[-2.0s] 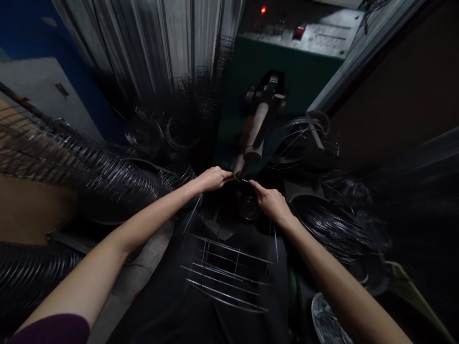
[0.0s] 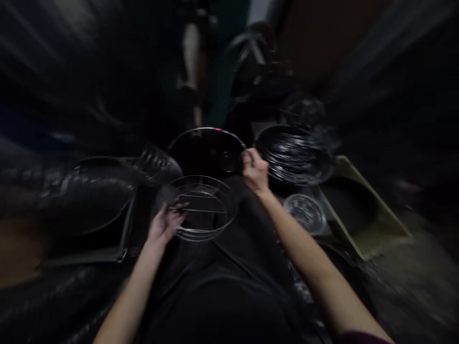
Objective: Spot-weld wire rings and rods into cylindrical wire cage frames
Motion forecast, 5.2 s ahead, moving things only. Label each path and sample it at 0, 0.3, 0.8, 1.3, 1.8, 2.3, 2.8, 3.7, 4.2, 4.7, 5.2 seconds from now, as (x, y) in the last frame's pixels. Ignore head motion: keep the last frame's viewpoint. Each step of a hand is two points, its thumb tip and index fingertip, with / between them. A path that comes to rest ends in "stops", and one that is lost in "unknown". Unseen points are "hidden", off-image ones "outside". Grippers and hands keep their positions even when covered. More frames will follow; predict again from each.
wire basket frame with loop handle: (203, 191) (202, 182) (200, 169) (194, 164) (182, 160) (176, 157) (173, 156) (174, 156) (167, 155) (176, 166) (189, 180)
right hand: (240, 153)/(235, 158) (268, 172)/(259, 169) (294, 206)/(297, 207) (272, 188)/(272, 189) (205, 143)/(210, 148) (196, 141)/(204, 145) (191, 137)/(200, 143) (196, 135)/(200, 141) (199, 142)/(203, 149) (182, 154)/(184, 155) (225, 196)/(222, 192)

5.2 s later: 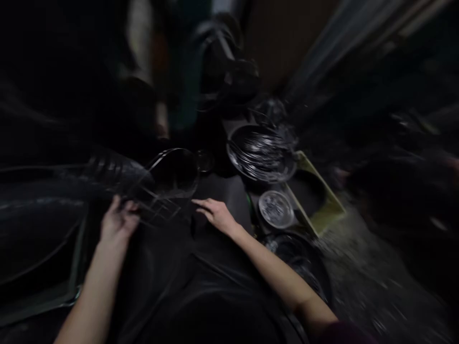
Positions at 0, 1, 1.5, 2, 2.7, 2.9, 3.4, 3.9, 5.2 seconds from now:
wire basket frame with loop handle: (164, 191) (171, 187) (164, 193) (153, 183) (150, 181) (144, 180) (146, 174) (139, 169) (140, 172)
left hand: (120, 194)/(127, 197) (133, 185)/(143, 195) (128, 192)/(146, 191) (112, 186)/(125, 188) (105, 185)/(117, 187) (101, 184)/(114, 186) (101, 180)/(115, 181) (99, 178)/(114, 176) (96, 169)/(111, 169)
right hand: (206, 207)/(203, 203) (214, 176)/(207, 165) unknown

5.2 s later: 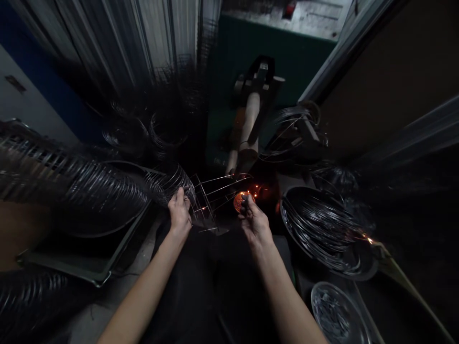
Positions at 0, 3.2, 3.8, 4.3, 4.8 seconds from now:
right hand: (246, 192)/(246, 196) (332, 240)/(332, 236) (323, 231)/(328, 233) (328, 240)/(326, 239) (377, 215)/(341, 219)

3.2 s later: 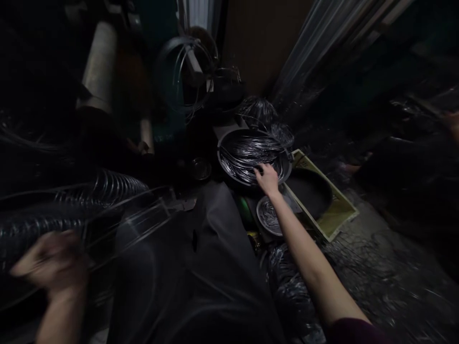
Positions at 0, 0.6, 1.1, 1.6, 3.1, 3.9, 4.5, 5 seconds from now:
round wire ring basket: hidden (184, 226) (178, 225) (178, 225) (186, 220) (152, 182) (150, 177) (151, 174)
bent wire handle loop: hidden hidden hidden (209, 171) (173, 191) (141, 144) (139, 145) hidden
right hand: (254, 171)/(255, 167) (250, 167)/(257, 166) (253, 172)/(253, 172) (218, 140)/(204, 156) (163, 194)/(172, 190) (126, 142)/(141, 144) (124, 139)/(142, 140) (127, 138)/(142, 139)

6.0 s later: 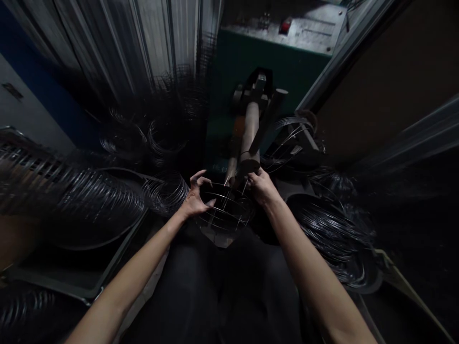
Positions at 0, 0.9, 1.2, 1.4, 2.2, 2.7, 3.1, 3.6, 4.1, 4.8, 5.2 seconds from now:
round wire ring basket: (226, 208) (224, 203) (224, 203) (225, 205) (254, 297) (255, 297) (236, 287) (232, 286) (225, 277) (227, 277) (231, 264)
bent wire handle loop: hidden hidden hidden (236, 186) (240, 230) (235, 231) (233, 224) (235, 232) (237, 231) (246, 227) (243, 221)
left hand: (214, 199)/(210, 179) (212, 195)/(209, 182) (212, 195)/(209, 181) (213, 195)/(205, 169) (219, 288)/(216, 257) (265, 262)/(267, 251) (249, 233)/(251, 227) (249, 229)/(245, 231) (253, 222)/(248, 225) (221, 309)/(230, 272) (219, 272)/(226, 242)
right hand: (245, 166)/(248, 166) (237, 166)/(243, 167) (237, 166)/(242, 169) (239, 165)/(242, 168) (256, 263)/(257, 255) (237, 213)/(233, 210) (237, 211)/(234, 212) (241, 261)/(239, 260) (237, 255)/(234, 256) (238, 255)/(238, 252) (233, 246)/(237, 244)

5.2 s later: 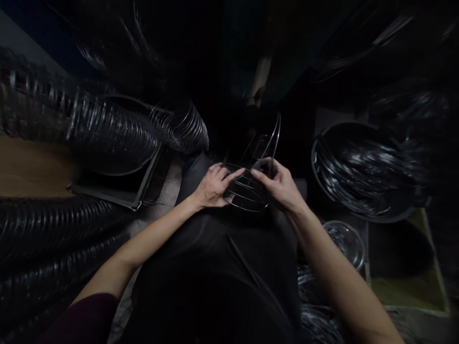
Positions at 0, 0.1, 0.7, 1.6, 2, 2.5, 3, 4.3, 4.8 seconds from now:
round wire ring basket: (246, 189) (248, 183) (259, 129) (255, 124) (251, 125) (248, 122) (248, 122) (260, 185) (235, 255)
bent wire handle loop: (268, 143) (272, 132) (285, 85) (273, 94) (270, 94) (266, 91) (268, 93) (293, 128) (253, 189)
left hand: (233, 196)/(241, 171) (235, 188)/(242, 162) (248, 139)/(244, 112) (247, 121)/(245, 84) (239, 123)/(234, 91) (235, 118)/(229, 93) (232, 117)/(226, 89) (253, 130)/(243, 149) (251, 163)/(244, 176)
right hand: (252, 171)/(255, 170) (255, 158)/(258, 158) (268, 95)/(278, 99) (273, 72)/(281, 82) (277, 75)/(285, 75) (268, 71)/(279, 73) (264, 71)/(277, 72) (335, 157)/(324, 133) (289, 190)/(279, 183)

